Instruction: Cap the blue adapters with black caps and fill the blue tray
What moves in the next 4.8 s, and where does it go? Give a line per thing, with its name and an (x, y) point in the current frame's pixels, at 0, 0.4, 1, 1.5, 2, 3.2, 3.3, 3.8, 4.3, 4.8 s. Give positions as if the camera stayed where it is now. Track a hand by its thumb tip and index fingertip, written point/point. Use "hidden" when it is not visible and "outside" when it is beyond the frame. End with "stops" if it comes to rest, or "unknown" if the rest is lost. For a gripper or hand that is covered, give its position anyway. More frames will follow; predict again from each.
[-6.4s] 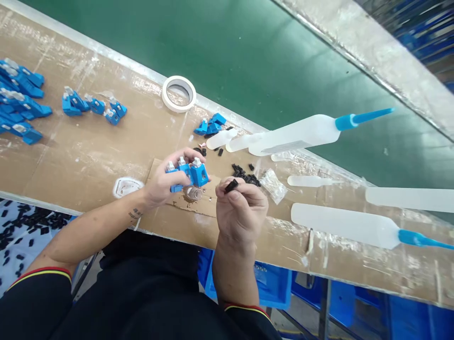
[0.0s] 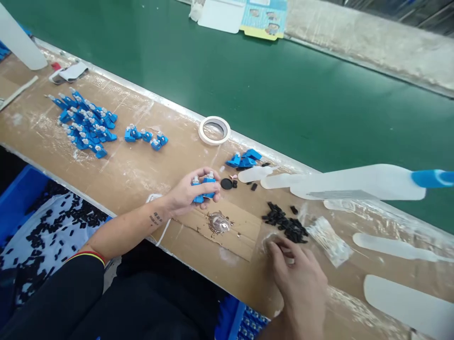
blue adapter: (209, 187) (209, 191) (227, 215) (225, 217) (225, 214) (222, 188) (226, 188) (239, 207) (227, 211) (245, 230)
blue adapter: (197, 191) (196, 193) (212, 215) (213, 216) (212, 212) (204, 190) (204, 190) (208, 205) (209, 205) (213, 223)
small black cap: hidden hidden (248, 228) (246, 230) (245, 229) (231, 223) (228, 223) (266, 226) (238, 218) hidden
left hand: (227, 189)/(218, 180) (228, 195)/(226, 188) (247, 235)/(244, 226) (248, 237)/(243, 231) (245, 232)/(237, 227) (231, 180)/(222, 179) (233, 186)/(227, 180) (237, 210)/(236, 203) (244, 224)/(233, 213) (237, 242)/(234, 237)
right hand: (276, 240)/(276, 238) (278, 246)/(277, 241) (249, 233)/(252, 235) (241, 231)/(248, 234) (240, 235)/(248, 237) (235, 232)/(230, 230) (234, 231)/(228, 229) (261, 231)/(262, 231) (239, 225)/(231, 222) (242, 236)/(252, 227)

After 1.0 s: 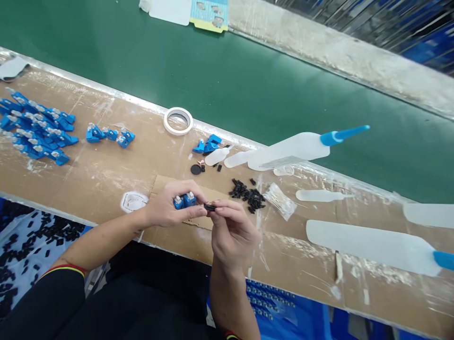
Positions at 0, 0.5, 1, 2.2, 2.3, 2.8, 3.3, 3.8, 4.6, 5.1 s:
blue adapter: (190, 199) (189, 201) (190, 198) (186, 176) (189, 175) (201, 190) (192, 196) (207, 209) (260, 274) (259, 271)
blue adapter: (178, 202) (179, 203) (179, 199) (171, 181) (171, 181) (175, 194) (177, 193) (180, 210) (231, 267) (232, 271)
small black cap: (209, 207) (207, 209) (207, 208) (200, 207) (198, 207) (223, 201) (201, 200) hidden hidden hidden
left hand: (208, 212)/(206, 205) (208, 214)/(205, 210) (206, 210)/(201, 208) (191, 167)/(186, 168) (193, 172)/(190, 168) (199, 192)/(199, 187) (206, 204)/(198, 197) (202, 221)/(199, 217) (252, 291)/(260, 275) (245, 275)/(255, 280)
right hand: (211, 210)/(212, 212) (205, 211)/(208, 212) (205, 214)/(208, 214) (205, 213)/(200, 213) (204, 213)/(199, 212) (221, 207)/(220, 207) (204, 206)/(196, 205) (206, 215)/(211, 205) (263, 281)/(274, 276) (276, 288)/(261, 264)

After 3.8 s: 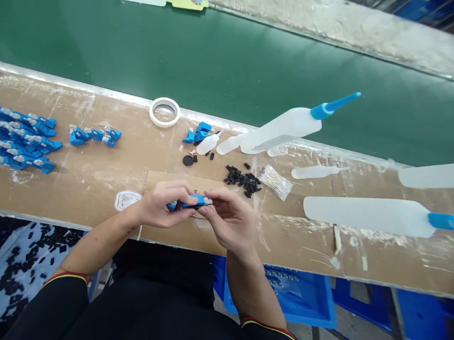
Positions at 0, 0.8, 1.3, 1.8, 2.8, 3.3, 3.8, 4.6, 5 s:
blue adapter: (199, 201) (255, 260) (255, 257) (262, 290) (292, 280) hidden hidden hidden hidden
blue adapter: (172, 205) (226, 257) (228, 260) (251, 277) (206, 266) (194, 267) (175, 286) (174, 163) (177, 172)
left hand: (195, 214)/(192, 210) (250, 278)/(255, 261) (243, 262)/(252, 266) (253, 295)/(268, 291) (215, 273)/(217, 271) (203, 276)/(210, 270) (188, 279)/(205, 265) (180, 172)/(174, 149) (192, 182)/(190, 172)
right hand: (198, 207)/(202, 196) (259, 267)/(269, 261) (273, 271)/(258, 250) (278, 296)/(260, 291) (283, 283)/(290, 286) unknown

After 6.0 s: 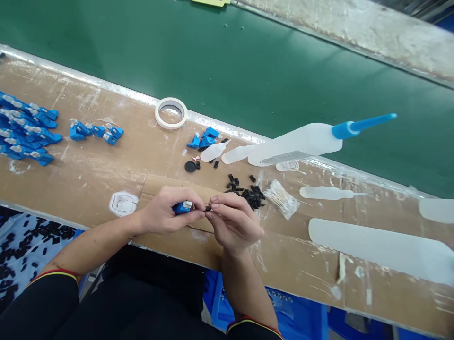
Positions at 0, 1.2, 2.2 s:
blue adapter: (182, 207) (169, 175) (194, 196)
small black cap: (208, 208) (190, 209) (205, 197)
left hand: (204, 215)/(203, 214) (182, 166)/(180, 171) (196, 200)/(204, 197)
right hand: (205, 210)/(208, 208) (199, 213)/(190, 214) (205, 204)/(206, 204)

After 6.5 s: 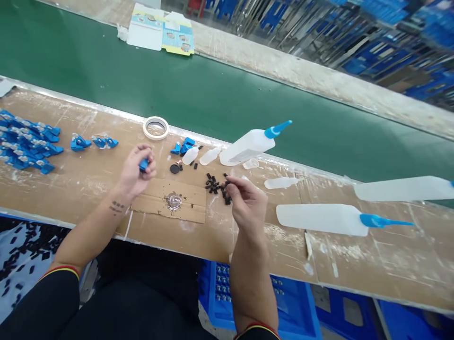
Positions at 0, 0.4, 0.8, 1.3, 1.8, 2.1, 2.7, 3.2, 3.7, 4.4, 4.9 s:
blue adapter: (144, 164) (164, 191) (160, 186) (156, 176) (164, 164) (167, 168) (171, 180) (167, 181) (171, 194) (234, 283) (300, 308)
small black cap: (227, 182) (182, 189) (178, 188) (190, 193) (178, 203) (178, 201) (185, 178) hidden hidden hidden hidden
left hand: (154, 150)/(149, 151) (181, 193)/(188, 186) (181, 190)/(178, 188) (169, 181)/(166, 165) (166, 168)/(165, 150) (163, 161)/(170, 163) (172, 170)/(177, 178) (176, 181)/(179, 186) (177, 196)/(180, 195) (237, 289)/(238, 293) (222, 258)/(238, 257)
right hand: (226, 183)/(223, 178) (183, 188)/(185, 188) (179, 194)/(183, 190) (189, 196)/(192, 196) (184, 205)/(178, 207) (186, 204)/(178, 206) (187, 185)/(184, 184) (179, 190)/(170, 189) (200, 201)/(202, 188) (246, 286)/(226, 281) (303, 312)/(303, 314)

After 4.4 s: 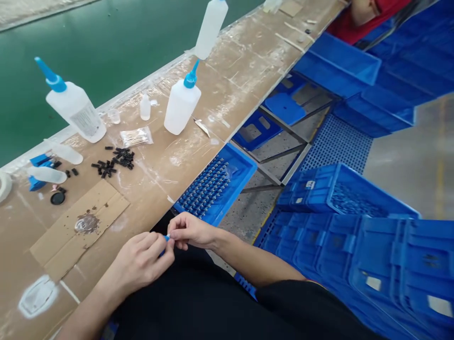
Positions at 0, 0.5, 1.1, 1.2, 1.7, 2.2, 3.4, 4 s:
white glue bottle with blue nozzle: (182, 105) (182, 105) (182, 105) (182, 105) (180, 112) (147, 165) (133, 184) (176, 112)
blue adapter: (167, 240) (238, 171) (231, 173) hidden hidden hidden hidden hidden
left hand: (168, 245)/(173, 243) (164, 221)/(168, 208) (163, 218)/(167, 209) (161, 223)/(166, 215) (108, 268)/(112, 264) (96, 280)/(99, 272) outside outside
right hand: (170, 235)/(170, 238) (240, 171)/(242, 172) (230, 178)/(234, 175) (232, 178)/(236, 175) (179, 130)/(191, 114) (152, 166)/(151, 152) (141, 179)/(137, 172) (160, 138)/(173, 122)

